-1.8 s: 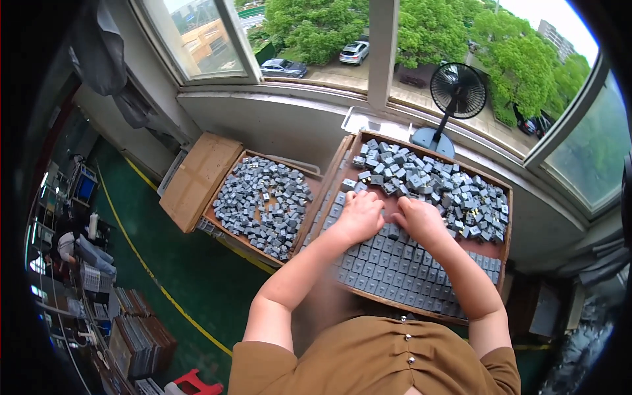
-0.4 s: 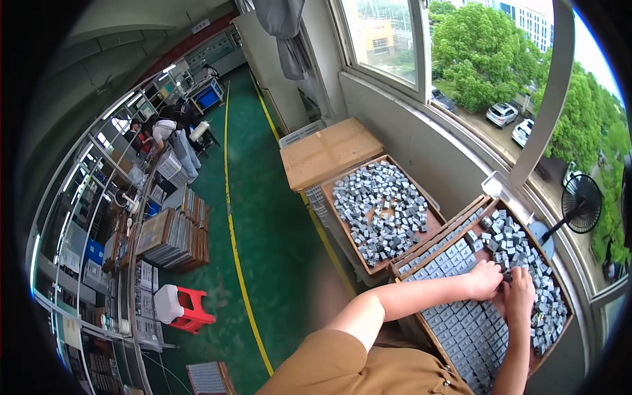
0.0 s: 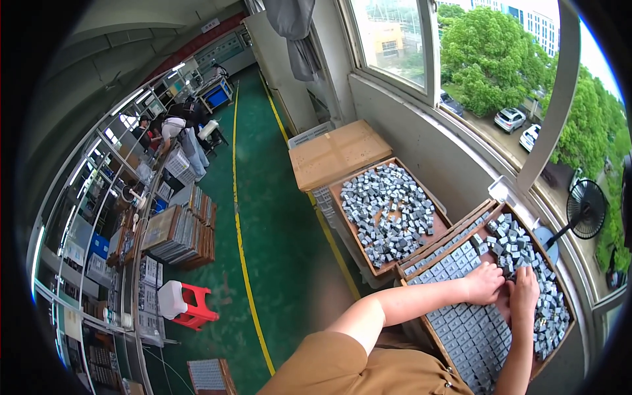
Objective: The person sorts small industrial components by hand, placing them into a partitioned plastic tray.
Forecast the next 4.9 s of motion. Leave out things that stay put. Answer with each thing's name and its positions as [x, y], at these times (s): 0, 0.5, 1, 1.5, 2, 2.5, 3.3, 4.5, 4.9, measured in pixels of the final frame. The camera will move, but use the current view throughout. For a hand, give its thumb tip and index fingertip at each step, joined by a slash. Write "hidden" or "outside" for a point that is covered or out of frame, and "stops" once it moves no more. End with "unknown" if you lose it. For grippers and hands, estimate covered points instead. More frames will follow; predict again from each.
left hand: [495, 290]/[494, 284] [495, 291]/[494, 283] [495, 292]/[495, 285] [489, 295]/[489, 285] [499, 293]/[505, 282] [495, 305]/[501, 294] [495, 308]/[502, 299] [499, 315]/[504, 304] [506, 314]/[518, 300]
right hand: [510, 284]/[519, 274] [509, 290]/[510, 284] [500, 299]/[506, 293] [508, 315]/[516, 301] [509, 319]/[516, 308] [505, 320]/[504, 313] [509, 329]/[517, 328] [508, 331]/[523, 325] [517, 329]/[523, 324]

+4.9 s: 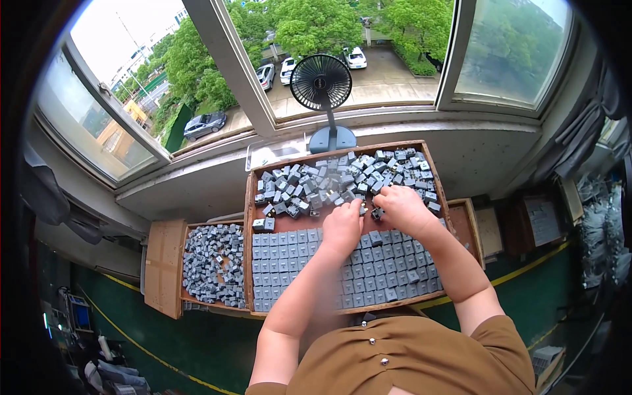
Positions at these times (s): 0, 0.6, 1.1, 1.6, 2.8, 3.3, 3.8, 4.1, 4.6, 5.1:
small gray cube component: [377, 213] [375, 224] [371, 221] [381, 219] [393, 222] hidden hidden hidden hidden hidden
left hand: [362, 218]/[357, 200] [363, 219]/[359, 218] [376, 223]/[366, 215] [376, 222]/[372, 209] [383, 227]/[380, 213] [391, 225]/[383, 218] [401, 218]/[404, 211] [401, 222]/[405, 213] [402, 221]/[401, 209] [410, 222]/[403, 210]
right hand: [386, 212]/[383, 206] [382, 222]/[377, 214] [382, 209]/[381, 201] [406, 208]/[400, 202] [409, 202]/[408, 197] [401, 215]/[405, 206] [413, 219]/[422, 213] [414, 218]/[423, 212] [419, 208]/[414, 201] [434, 207]/[437, 191]

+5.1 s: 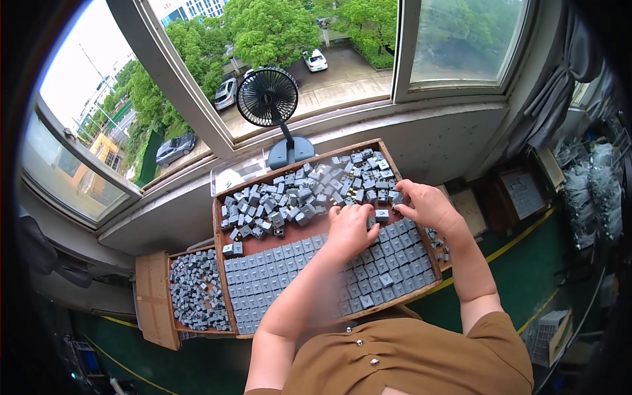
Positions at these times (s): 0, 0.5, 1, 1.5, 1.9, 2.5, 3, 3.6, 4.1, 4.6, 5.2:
small gray cube component: [397, 198] [395, 203] [394, 204] [397, 210] [399, 214] [394, 212] [388, 212] hidden hidden hidden hidden
left hand: [378, 224]/[370, 213] [384, 219]/[379, 211] [386, 219]/[380, 208] [380, 224]/[372, 211] [385, 221]/[379, 212] [387, 221]/[382, 208] [394, 218]/[381, 208] [312, 230]/[311, 225] [240, 243]/[239, 239] [241, 250]/[241, 245] [255, 245]/[251, 238]
right hand: [400, 205]/[401, 188] [394, 208]/[399, 194] [394, 209]/[398, 195] [391, 213]/[394, 204] [404, 214]/[404, 210] [400, 207]/[395, 203] [388, 199]/[391, 195] [365, 215]/[367, 211] [258, 245]/[248, 241] [257, 243]/[249, 237] [265, 240]/[261, 233]

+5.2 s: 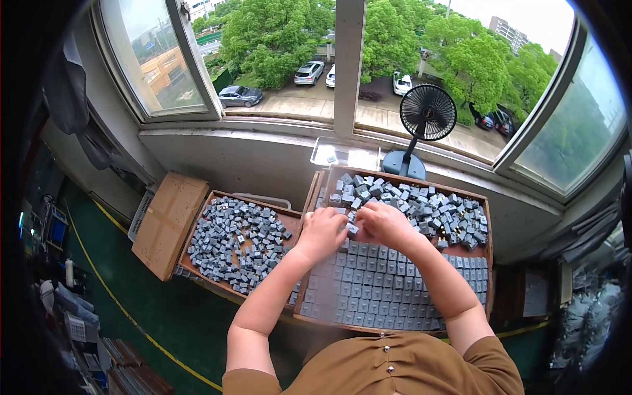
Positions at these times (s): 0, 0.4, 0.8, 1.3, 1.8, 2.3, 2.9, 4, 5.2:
left hand: [345, 230]/[343, 221] [347, 231]/[345, 221] [347, 235]/[345, 225] [345, 234]/[345, 224] [363, 232]/[361, 223] [369, 234]/[368, 225] [372, 229]/[365, 225] [377, 239]/[373, 231] [394, 237]/[388, 226]
right hand: [361, 231]/[359, 223] [373, 237]/[371, 223] [372, 233]/[365, 227] [363, 233]/[356, 221] [401, 239]/[398, 220] [388, 227]/[390, 224] [401, 233]/[403, 226] [397, 238]/[399, 231] [420, 236]/[424, 225]

